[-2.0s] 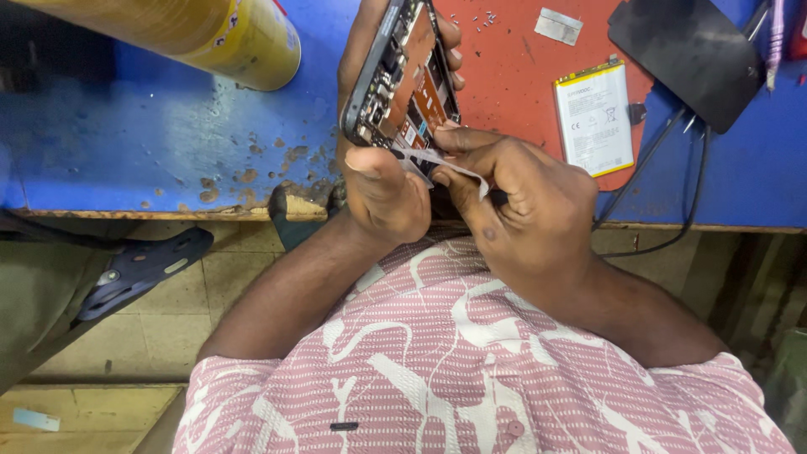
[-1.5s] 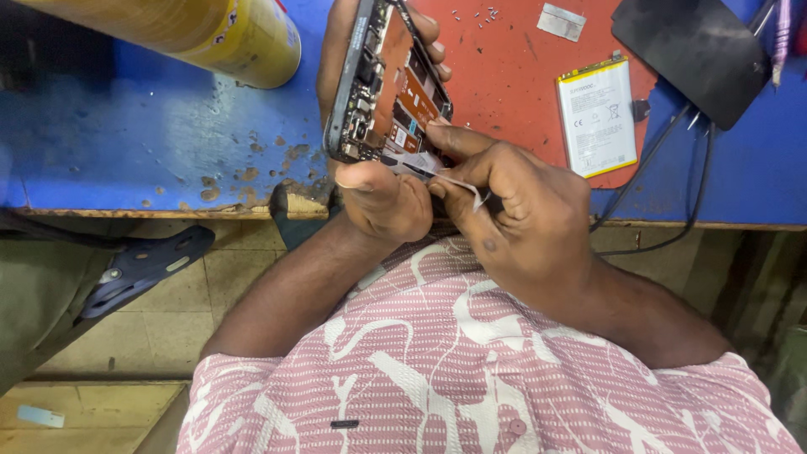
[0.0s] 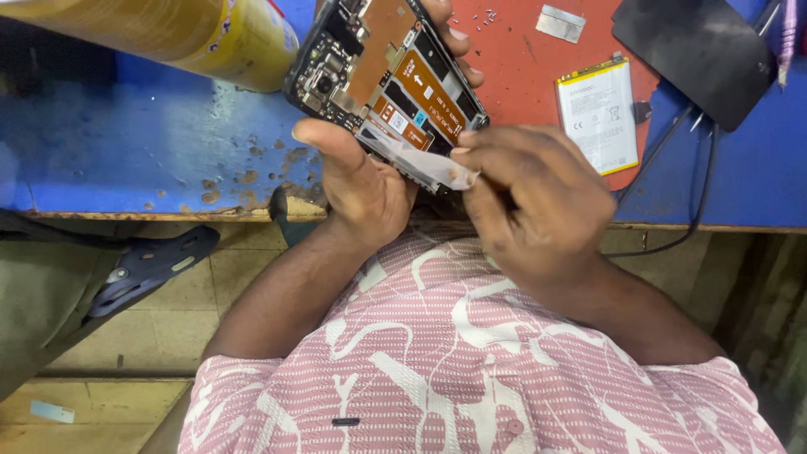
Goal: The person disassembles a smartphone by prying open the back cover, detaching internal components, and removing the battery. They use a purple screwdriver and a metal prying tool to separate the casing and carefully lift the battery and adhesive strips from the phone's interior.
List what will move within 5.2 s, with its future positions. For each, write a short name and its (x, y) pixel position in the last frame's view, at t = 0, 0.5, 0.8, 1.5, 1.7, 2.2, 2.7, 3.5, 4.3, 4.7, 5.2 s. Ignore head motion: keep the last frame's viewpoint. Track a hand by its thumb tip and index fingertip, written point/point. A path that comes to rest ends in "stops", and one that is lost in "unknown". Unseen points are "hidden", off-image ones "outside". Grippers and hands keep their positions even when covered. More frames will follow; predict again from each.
opened smartphone with cracked screen: (387, 91) (378, 82) (378, 91) (359, 103) (360, 99) (390, 77) (423, 104) (472, 160) stops
translucent adhesive film: (426, 164) (424, 145) (427, 124) (403, 197) (405, 196) (390, 174) (389, 186) (433, 218) (439, 210) stops
left hand: (297, 151)/(417, 31) (287, 128)/(398, 39) (304, 123)/(410, 36) (284, 226)/(368, 64) (282, 222)/(375, 65) (277, 115)/(408, 31) (312, 62)/(451, 14) (418, 101)/(513, 54) (426, 94)/(521, 51) (427, 95)/(521, 45) (426, 82)/(516, 47)
right hand: (471, 169)/(477, 156) (427, 220)/(461, 157) (465, 151)/(480, 153) (429, 218)/(448, 214) (429, 217)/(449, 217) (421, 230)/(430, 204) (470, 254)/(478, 245) (485, 145)/(491, 132) (480, 154)/(498, 135) (478, 157)/(504, 139) (473, 144)/(496, 129)

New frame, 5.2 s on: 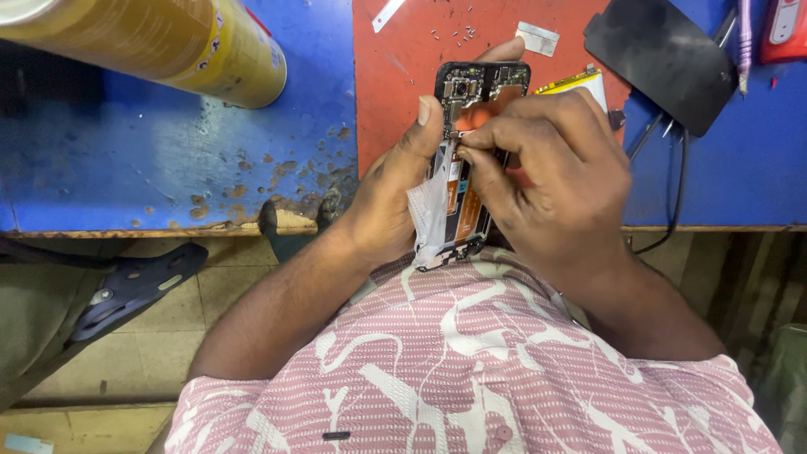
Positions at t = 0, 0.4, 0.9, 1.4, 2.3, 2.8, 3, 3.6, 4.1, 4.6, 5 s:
opened smartphone with cracked screen: (467, 164) (442, 127) (420, 107) (501, 52) (528, 90) (506, 94) (507, 92) (529, 84) (528, 84) (531, 91) (528, 92)
small flat metal prying blade: (537, 38) (537, 38) (537, 38) (537, 38) (537, 38) (538, 54) (549, 58) (606, 42) (607, 42) (607, 41) (598, 69)
translucent adhesive film: (429, 209) (405, 180) (392, 166) (597, 43) hidden hidden hidden hidden hidden hidden hidden
left hand: (417, 92)/(502, 60) (367, 58)/(477, 79) (333, 45)/(445, 35) (428, 72)/outside (524, 183)/(495, 40) (508, 127)/(468, 28) (510, 128)/(478, 26) (506, 123)/(523, 14) (511, 111)/(520, 24) (505, 117)/(520, 34) (511, 120)/(519, 42)
right hand: (462, 151)/(484, 136) (450, 223)/(467, 213) (468, 217)/(503, 180) (603, 142)/(527, 86) (580, 116)/(597, 71) (546, 66)/(560, 46) (554, 66)/(568, 41) (613, 71)/(637, 56) (608, 68)/(623, 46) (618, 53)/(649, 52) (619, 51)/(648, 56)

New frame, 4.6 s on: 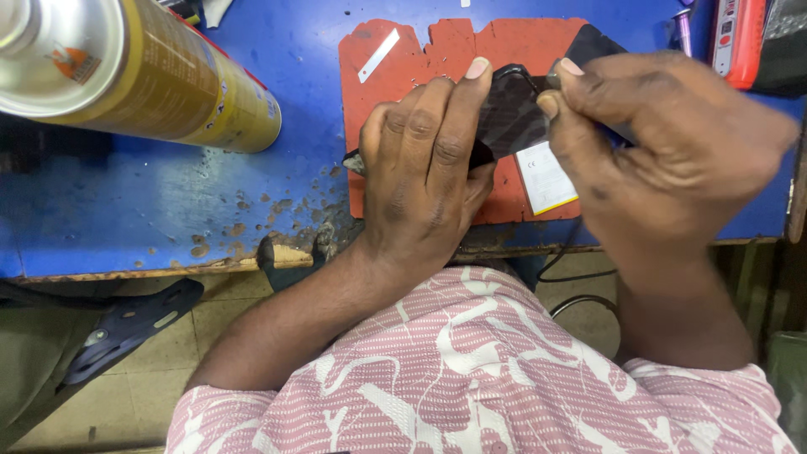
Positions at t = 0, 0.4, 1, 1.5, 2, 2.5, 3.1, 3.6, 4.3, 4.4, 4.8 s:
opened smartphone with cracked screen: (489, 126) (487, 127) (483, 167) (487, 180) (490, 187) (483, 193) (486, 194) (499, 208) (474, 190) stops
small flat metal prying blade: (546, 83) (540, 107) (531, 143) (524, 167) (525, 172) (519, 179) (521, 198) (523, 202) (528, 205) (530, 207) (534, 199)
left hand: (473, 147)/(470, 82) (478, 150)/(469, 89) (518, 200)/(474, 152) (518, 206)/(476, 167) (517, 218)/(479, 182) (530, 202)/(469, 176) (530, 197)/(477, 176) (541, 209)/(490, 202) (534, 204)/(463, 171) (532, 203)/(462, 169) (529, 204)/(456, 164)
right hand: (558, 92)/(582, 90) (558, 90)/(579, 95) (556, 153)/(569, 135) (549, 176)/(560, 154) (554, 185)/(553, 158) (538, 185)/(559, 158) (531, 227)/(545, 206) (553, 217)/(547, 187) (553, 219)/(555, 189) (555, 215)/(562, 192) (559, 211)/(571, 185)

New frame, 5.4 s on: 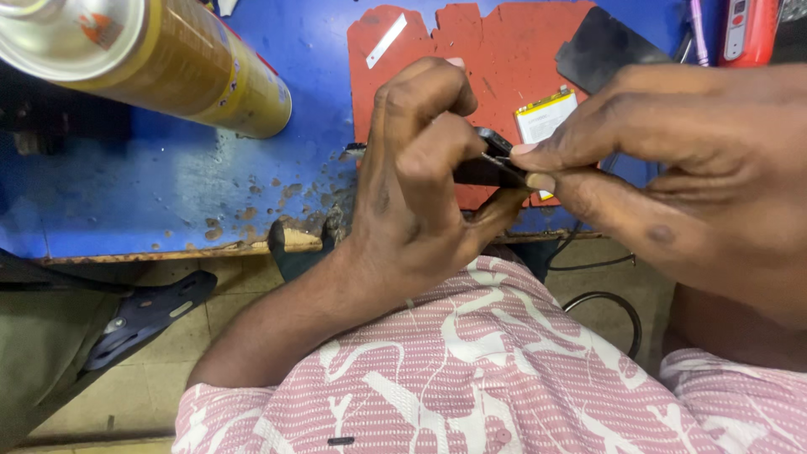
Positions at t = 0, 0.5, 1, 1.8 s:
left hand: (528, 179)/(468, 141) (507, 183)/(485, 150) (501, 176)/(475, 154) (500, 180)/(478, 145)
right hand: (556, 175)/(540, 149) (544, 159)/(532, 140) (545, 203)/(542, 177) (552, 161)/(540, 139)

